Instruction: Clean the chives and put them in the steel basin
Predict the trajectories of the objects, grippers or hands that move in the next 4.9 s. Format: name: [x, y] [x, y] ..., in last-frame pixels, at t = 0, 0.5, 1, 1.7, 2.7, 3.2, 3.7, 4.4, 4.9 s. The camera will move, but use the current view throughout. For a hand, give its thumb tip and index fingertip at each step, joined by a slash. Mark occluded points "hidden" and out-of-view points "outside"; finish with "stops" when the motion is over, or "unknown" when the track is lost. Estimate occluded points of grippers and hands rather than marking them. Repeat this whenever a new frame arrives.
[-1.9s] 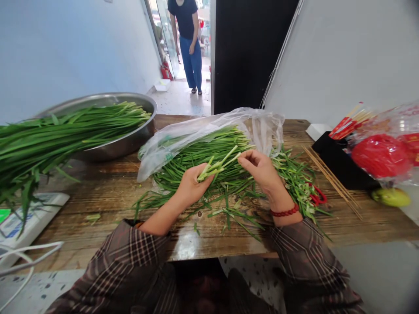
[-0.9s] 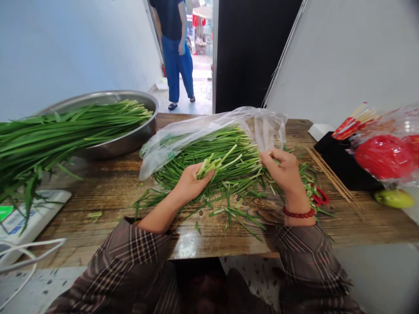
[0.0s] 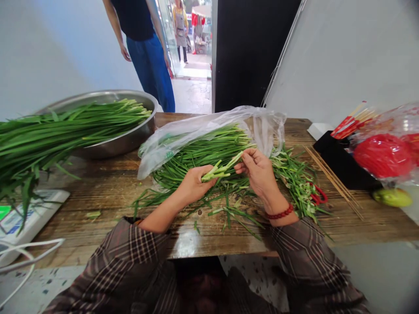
bunch of green chives: [203, 178] [205, 180] [167, 163] [205, 180] [191, 168] [200, 171] [202, 173] [203, 174] [206, 175]
left hand: [218, 177]/[214, 182] [219, 179]/[217, 184] [187, 151]/[193, 152] [214, 178]/[216, 179] [208, 162]/[207, 162] [220, 167]/[222, 168] [219, 171]/[214, 179] [223, 175]/[220, 183] [223, 177]/[219, 182]
right hand: [242, 154]/[242, 154] [239, 159]/[237, 153] [247, 155]/[245, 154] [261, 152]/[255, 156] [255, 155]/[253, 156] [242, 158]/[242, 162] [252, 150]/[247, 157] [232, 168]/[230, 164] [226, 173]/[230, 161]

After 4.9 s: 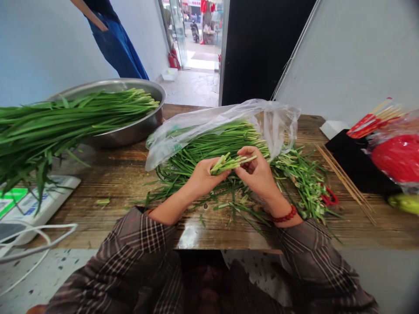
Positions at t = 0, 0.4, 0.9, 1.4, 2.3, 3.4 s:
left hand: [231, 172]/[227, 177] [230, 169]/[225, 175] [229, 171]/[227, 175] [229, 169]/[225, 174] [229, 169]/[225, 175] [226, 165]/[223, 174]
right hand: [234, 168]/[239, 156] [245, 163]/[247, 151] [242, 165]/[239, 162] [238, 158]/[237, 159] [242, 159]/[241, 160] [258, 152]/[246, 157]

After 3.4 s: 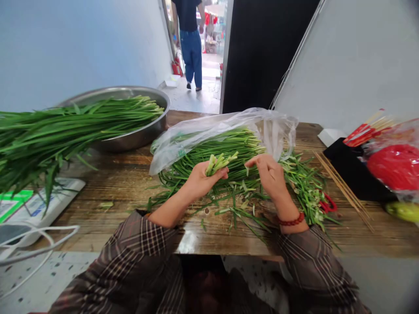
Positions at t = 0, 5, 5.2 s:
bunch of green chives: [208, 171] [308, 159] [322, 164]
left hand: [227, 170]/[225, 179] [212, 178]/[211, 180] [194, 162]/[196, 165]

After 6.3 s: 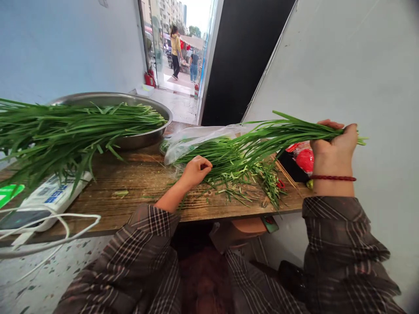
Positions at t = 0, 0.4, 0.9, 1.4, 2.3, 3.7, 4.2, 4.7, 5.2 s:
bunch of green chives: [285, 136] [282, 135] [276, 143] [244, 152] [96, 105] [89, 119] hidden hidden hidden
left hand: [210, 168]/[211, 169] [207, 161]/[209, 159] [205, 151]/[207, 151] unknown
right hand: [349, 125]/[348, 129] [355, 123]/[347, 127] [361, 112]/[347, 121] [288, 102]/[281, 116] [231, 184]/[229, 182] stops

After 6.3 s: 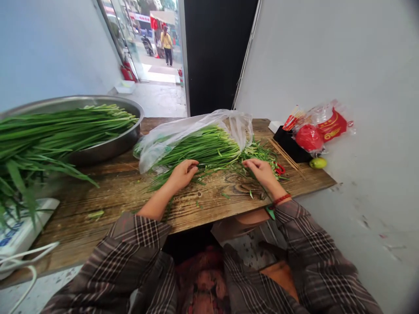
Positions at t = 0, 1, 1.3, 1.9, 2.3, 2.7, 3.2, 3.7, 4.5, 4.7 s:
single long chive stalk: hidden [234, 167] [229, 169] [209, 167] [209, 165] [212, 167] [216, 162] [221, 161] [202, 179] [201, 180]
left hand: [197, 168]/[199, 165] [197, 171]/[200, 171] [198, 171]/[200, 171] [192, 159]/[194, 160] [198, 156]/[200, 159] [208, 167]/[207, 172] [204, 163]/[200, 170] [203, 164]/[198, 170] [212, 165]/[215, 171] [212, 164]/[216, 171]
right hand: [247, 162]/[243, 164] [238, 156]/[236, 156] [237, 161]/[236, 163] [224, 153]/[224, 149] [224, 146]/[225, 144] [226, 146]/[226, 144] [234, 143]/[235, 142] [241, 140]/[241, 142] [216, 155]/[215, 153] [215, 155]/[214, 154]

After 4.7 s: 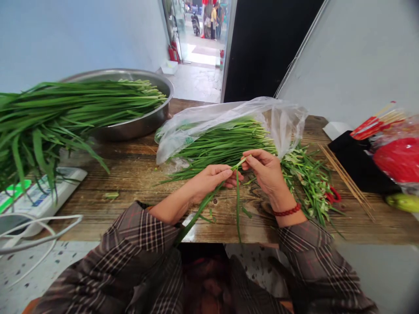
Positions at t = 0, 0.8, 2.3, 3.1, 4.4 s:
single long chive stalk: [219, 187] [213, 181] [210, 183] [200, 172] [178, 144]
left hand: [239, 172]/[241, 179] [231, 171]/[228, 180] [229, 174]/[225, 183] [190, 135]/[195, 142] [189, 119]/[179, 110]
right hand: [245, 158]/[244, 155] [235, 169]/[237, 151] [249, 156]/[247, 160] [213, 192]/[200, 183] [260, 152]/[257, 144]

